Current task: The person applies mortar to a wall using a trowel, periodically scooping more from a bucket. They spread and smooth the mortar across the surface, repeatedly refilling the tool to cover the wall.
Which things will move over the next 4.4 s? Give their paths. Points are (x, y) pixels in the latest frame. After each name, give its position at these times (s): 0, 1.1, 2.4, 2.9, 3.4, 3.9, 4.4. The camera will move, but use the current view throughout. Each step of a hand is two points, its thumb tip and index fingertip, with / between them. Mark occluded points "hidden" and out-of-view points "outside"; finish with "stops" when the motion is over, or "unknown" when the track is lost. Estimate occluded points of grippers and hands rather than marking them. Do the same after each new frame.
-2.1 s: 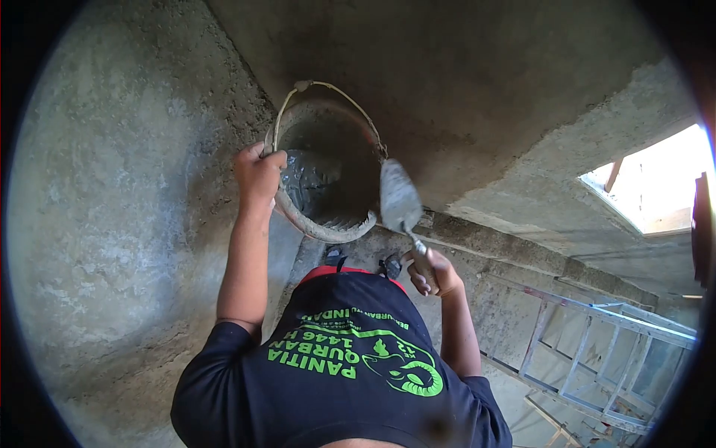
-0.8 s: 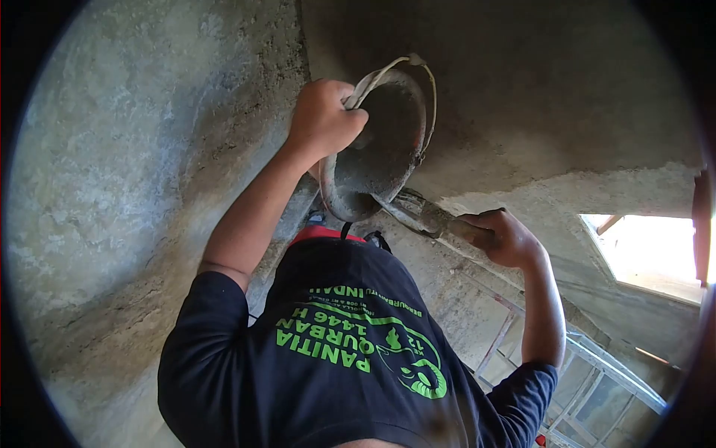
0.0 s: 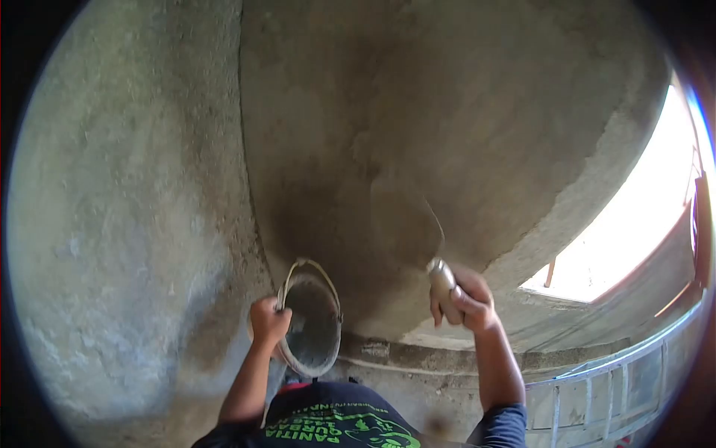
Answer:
round mortar bucket with wire handle: (308, 324) (276, 339) (279, 347) (294, 351) (323, 318) (341, 306) (352, 313)
pointed metal trowel: (416, 239) (403, 60) (431, 278) (387, 366) (461, 306) (449, 337) (468, 351)
left hand: (285, 312)/(279, 312) (251, 328)/(244, 331) (254, 343)/(249, 345) (269, 346)/(266, 350) (292, 314)/(288, 320) (312, 300)/(312, 300) (324, 308)/(325, 312)
right hand: (458, 291)/(433, 281) (431, 127)/(438, 88) (385, 321)/(404, 304) (388, 401)/(379, 398) (441, 345)/(448, 334) (416, 352)/(429, 341) (424, 359)/(433, 352)

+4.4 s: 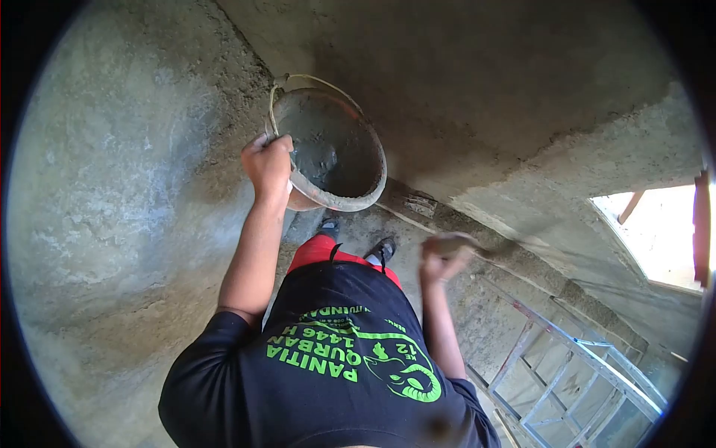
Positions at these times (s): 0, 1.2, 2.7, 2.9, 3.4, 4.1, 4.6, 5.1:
round mortar bucket with wire handle: (327, 150) (312, 169) (269, 150) (270, 157) (263, 163) (254, 179) (244, 179) (242, 183)
pointed metal trowel: (490, 253) (449, 218) (279, 179) (272, 184) (319, 131) hidden hidden hidden
left hand: (287, 141)/(286, 146) (270, 155)/(266, 163) (237, 145)/(217, 149) (242, 145)/(224, 147) (228, 161)/(218, 166) (226, 168)/(217, 174) (220, 169)/(211, 174) (218, 174)/(208, 179)
right hand: (429, 239)/(444, 234) (425, 263)/(437, 252) (304, 189)/(305, 180) (303, 193)/(304, 198) (355, 164)/(326, 180) outside unknown

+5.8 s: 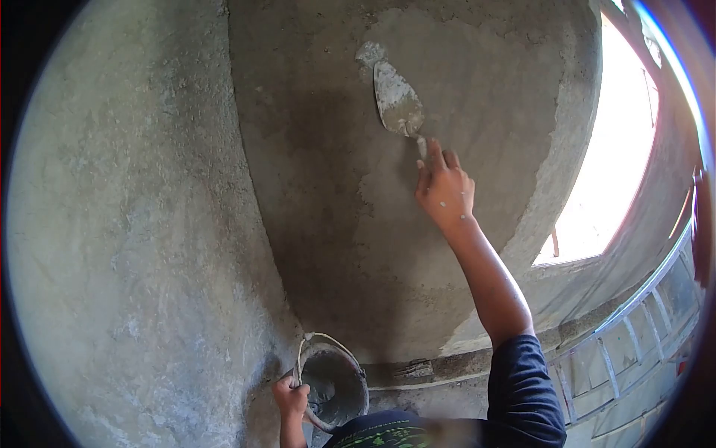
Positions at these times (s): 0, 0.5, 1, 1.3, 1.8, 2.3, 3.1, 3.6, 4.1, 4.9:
round mortar bucket with wire handle: (332, 388) (328, 390) (324, 393) (326, 394) (328, 395) (334, 394) (347, 390) (361, 383) (374, 380) (378, 388)
pointed metal trowel: (403, 115) (418, 85) (378, 193) (416, 65) (393, 184) (394, 98) (386, 111) (419, 359) (447, 365) (436, 375)
right hand: (422, 169)/(431, 140) (446, 135)/(454, 110) (418, 231)/(416, 203) (441, 120)/(448, 91) (428, 226)/(427, 198) (426, 145)/(429, 116) (415, 159)/(416, 128) (434, 377)/(437, 376) (465, 374)/(466, 376) (461, 382)/(459, 374)

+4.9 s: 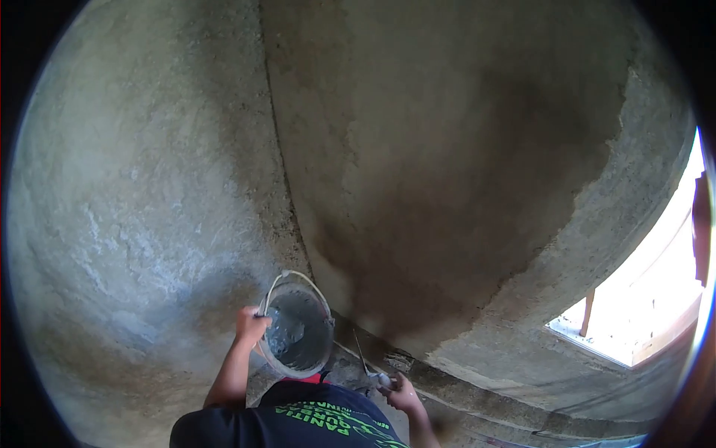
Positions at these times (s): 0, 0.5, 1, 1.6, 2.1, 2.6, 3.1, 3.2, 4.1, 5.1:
round mortar bucket with wire handle: (295, 329) (279, 314) (236, 310) (229, 323) (254, 299) (283, 309) (282, 284) (280, 283) (266, 285) (267, 295)
pointed metal trowel: (364, 363) (306, 342) (253, 322) (228, 337) (271, 313) (380, 214) (338, 83) (342, 80) (320, 121) (349, 122)
left hand: (266, 322)/(263, 322) (251, 300)/(248, 298) (208, 294)/(199, 290) (213, 302)/(208, 301) (219, 289)/(217, 291) (257, 298)/(252, 300) (262, 272)/(257, 272) (259, 271)/(254, 271) (253, 276)/(246, 275) (252, 286)/(245, 285)
right hand: (376, 388)/(387, 381) (341, 360)/(342, 343) (287, 345)/(290, 334) (250, 352)/(256, 355) (288, 344)/(279, 348) (382, 273)/(379, 249) (355, 144)/(361, 108) (354, 142)/(361, 105) (329, 168)/(339, 141) (358, 171)/(366, 142)

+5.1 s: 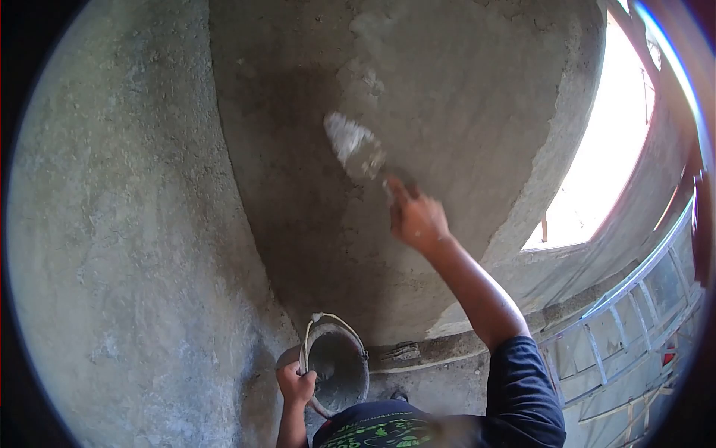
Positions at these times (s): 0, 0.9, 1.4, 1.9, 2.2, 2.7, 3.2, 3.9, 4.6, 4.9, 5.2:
round mortar bucket with wire handle: (332, 371) (336, 369) (350, 351) (383, 341) (383, 338) (361, 351) (340, 351) (327, 366) (318, 366) stops
pointed metal trowel: (364, 158) (400, 361) (390, 350) (376, 338) (357, 346) (351, 382) (398, 318) (366, 154) (357, 171) (365, 172) (346, 218)
left hand: (310, 373)/(301, 378) (313, 372)/(304, 376) (315, 358)/(313, 360) (340, 348)/(337, 348) (345, 350)/(343, 347) (320, 347)/(320, 343) (306, 361)/(303, 355) (293, 365)/(286, 371) (288, 367)/(284, 371) stops
right hand: (395, 204)/(394, 174) (401, 381)/(411, 369) (424, 371)/(424, 355) (402, 354)/(404, 343) (388, 359)/(385, 346) (382, 374)/(371, 371) (445, 329)/(424, 341) (396, 212)/(405, 181) (377, 230)/(389, 203) (374, 231)/(385, 201) (374, 265)/(377, 237)

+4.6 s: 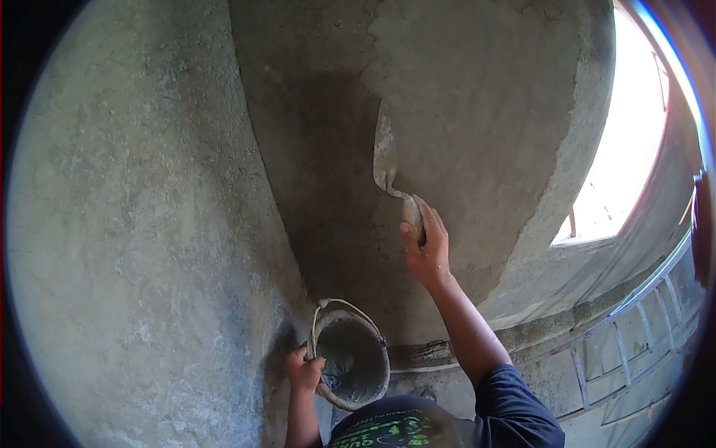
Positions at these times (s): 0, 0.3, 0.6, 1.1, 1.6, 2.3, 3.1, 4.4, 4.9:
round mortar bucket with wire handle: (348, 360) (346, 359) (346, 361) (347, 363) (349, 364) (349, 365) (350, 365) (360, 365) (390, 353)
pointed metal trowel: (386, 168) (394, 169) (378, 214) (384, 205) (391, 227) (381, 222) (391, 147) (423, 368) (420, 346)
left hand: (319, 360)/(314, 365) (318, 362)/(312, 367) (317, 362)/(312, 366) (319, 365)/(315, 367) (317, 365)/(314, 368) (322, 367)/(320, 370) (321, 367)/(316, 370) (331, 365)/(326, 369) (362, 361)/(357, 364)
right hand: (406, 224)/(418, 198) (404, 226)/(414, 197) (405, 259)/(407, 233) (414, 241)/(418, 217) (408, 270)/(412, 246) (406, 262)/(406, 237) (413, 198)/(415, 170) (431, 393)/(439, 385) (452, 364)/(449, 349)

